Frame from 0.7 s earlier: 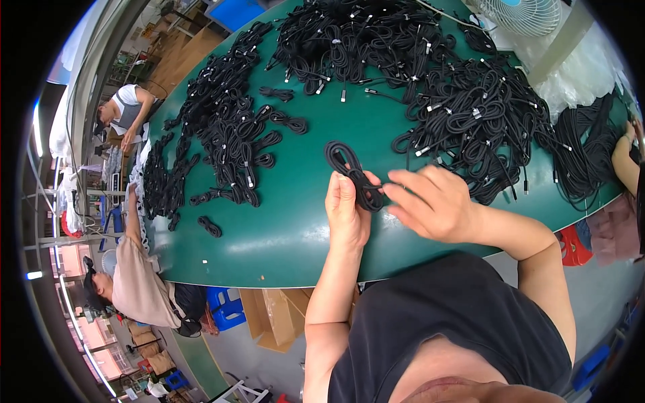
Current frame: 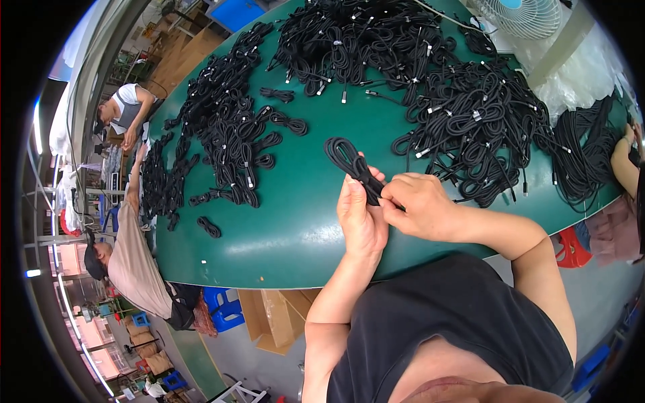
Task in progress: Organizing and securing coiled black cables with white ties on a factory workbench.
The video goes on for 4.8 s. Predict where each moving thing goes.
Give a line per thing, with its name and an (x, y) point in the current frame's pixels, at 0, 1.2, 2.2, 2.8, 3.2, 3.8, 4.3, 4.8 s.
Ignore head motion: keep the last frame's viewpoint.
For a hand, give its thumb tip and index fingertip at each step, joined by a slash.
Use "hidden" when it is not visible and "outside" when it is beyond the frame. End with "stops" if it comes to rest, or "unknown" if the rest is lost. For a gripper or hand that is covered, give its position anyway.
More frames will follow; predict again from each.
coiled black cable: (361, 175) (385, 186) (412, 197) (274, 149) hidden hidden hidden hidden
coiled black cable with white tie: hidden hidden hidden (468, 131) (411, 175) (379, 166) (396, 184) (403, 179)
left hand: (351, 182)/(358, 158) (373, 188)/(395, 180) (416, 207)/(413, 210) (292, 160)/(305, 144) (388, 169)/(412, 163) (381, 175)/(385, 156) (399, 193)/(399, 174) (398, 185)/(406, 172)
right hand: (386, 203)/(396, 200) (394, 159)/(395, 160) (391, 130)/(384, 155) (470, 136)/(457, 116) (427, 191)/(409, 181) (414, 195)/(411, 189) (418, 185)/(414, 173) (420, 169)/(422, 163)

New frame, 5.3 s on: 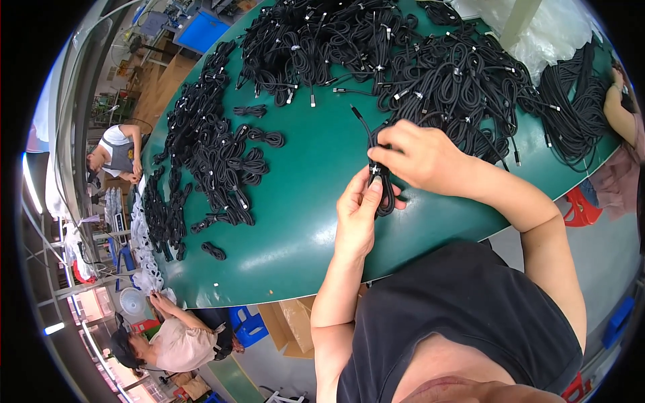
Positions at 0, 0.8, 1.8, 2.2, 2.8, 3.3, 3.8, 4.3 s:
coiled black cable with white tie: (379, 171) (372, 179) (349, 170) (350, 168) (368, 173) (392, 161) (400, 159) (388, 162)
left hand: (375, 180)/(379, 163) (358, 187)/(363, 169) (353, 175)/(349, 163) (352, 172)/(350, 163) (328, 171)/(344, 161) (369, 178)/(375, 156) (407, 174)/(408, 168) (392, 172)/(396, 173)
right hand: (394, 164)/(384, 148) (405, 146)/(391, 138) (394, 177)/(391, 167) (388, 173)/(381, 143) (384, 177)/(382, 131) (397, 110)/(394, 128) (363, 107)/(367, 119) (368, 105)/(359, 113)

